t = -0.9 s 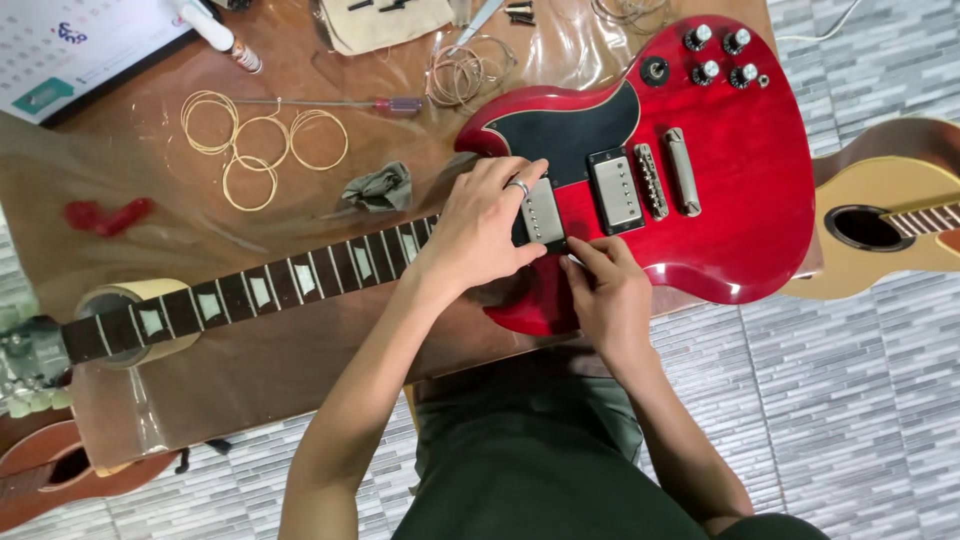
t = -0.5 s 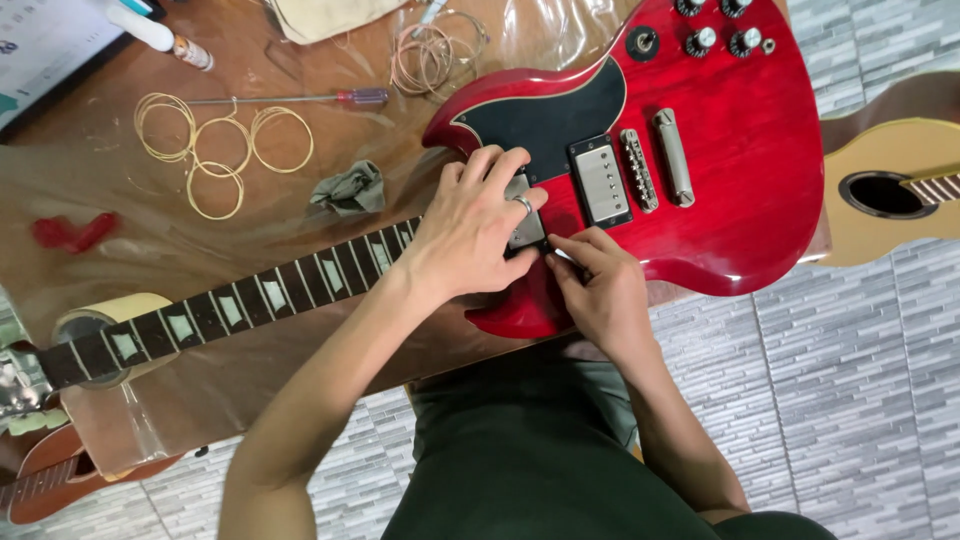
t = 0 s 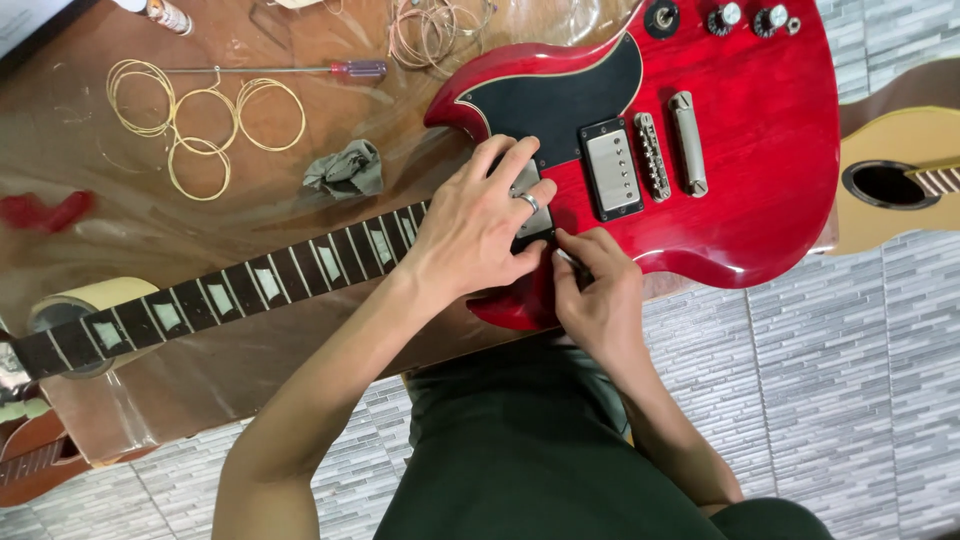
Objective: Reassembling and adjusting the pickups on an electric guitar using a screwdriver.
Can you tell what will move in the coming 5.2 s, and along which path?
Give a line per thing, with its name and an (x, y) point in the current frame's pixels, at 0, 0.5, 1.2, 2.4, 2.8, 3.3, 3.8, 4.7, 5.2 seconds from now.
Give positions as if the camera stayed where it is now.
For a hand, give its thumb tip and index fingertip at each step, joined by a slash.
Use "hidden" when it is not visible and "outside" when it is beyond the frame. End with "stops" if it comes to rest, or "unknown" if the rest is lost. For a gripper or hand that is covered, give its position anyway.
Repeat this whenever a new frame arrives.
small green-handled screwdriver: (576, 266) (606, 259) (593, 250) hidden hidden (595, 252) (586, 290) (595, 243) (581, 233)
left hand: (537, 243)/(548, 189) (549, 240)/(543, 190) (548, 240)/(541, 195) (542, 243)/(543, 226) (543, 243)/(553, 224) (534, 245)/(542, 231) (538, 241)/(546, 212) (547, 239)/(549, 231) (550, 229)/(542, 238)
right hand: (557, 252)/(553, 233) (595, 259)/(580, 244) (589, 245)/(572, 234) (591, 264)/(593, 255) (615, 237)/(586, 229) (616, 249)/(595, 245) (568, 269)/(547, 234) (594, 253)/(593, 236) (590, 245)/(583, 229)

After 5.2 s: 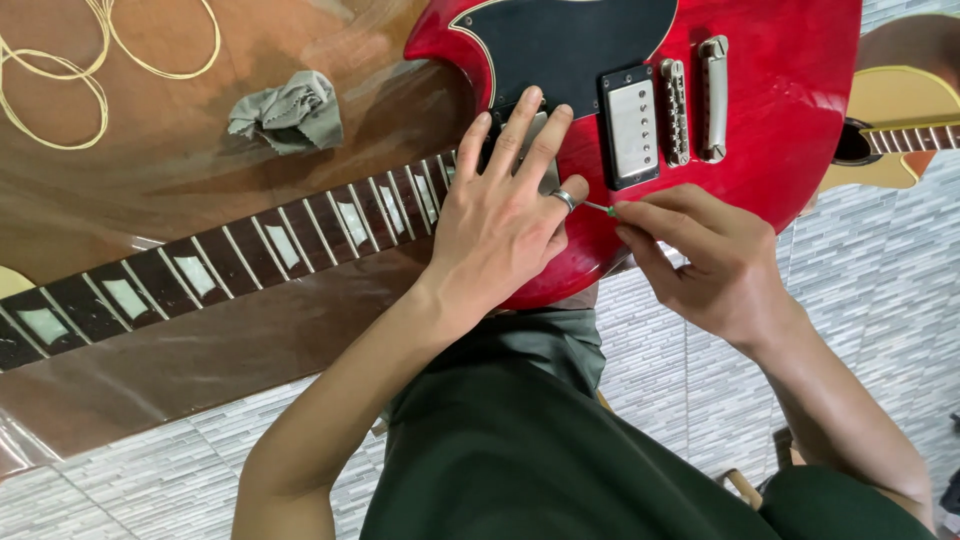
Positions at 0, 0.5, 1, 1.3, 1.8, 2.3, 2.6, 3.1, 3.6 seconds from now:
small green-handled screwdriver: (615, 213) (611, 225) (600, 226) (593, 228) (639, 233) (570, 245) (573, 239) (574, 123) (670, 30)
left hand: (565, 200)/(555, 211) (557, 203)/(558, 206) (557, 209)/(561, 196) (559, 210)/(558, 197) (540, 226)/(571, 132) (516, 236)/(551, 124) (520, 239)/(553, 147) (547, 219)/(558, 141) (552, 224)/(593, 119)
right hand: (623, 228)/(620, 210) (622, 235)/(617, 221) (649, 226)/(611, 235) (628, 229)/(609, 243) (641, 245)/(650, 242) (547, 239)/(563, 187) (545, 229)/(552, 185) (582, 132)/(583, 117) (669, 53)/(662, 37)

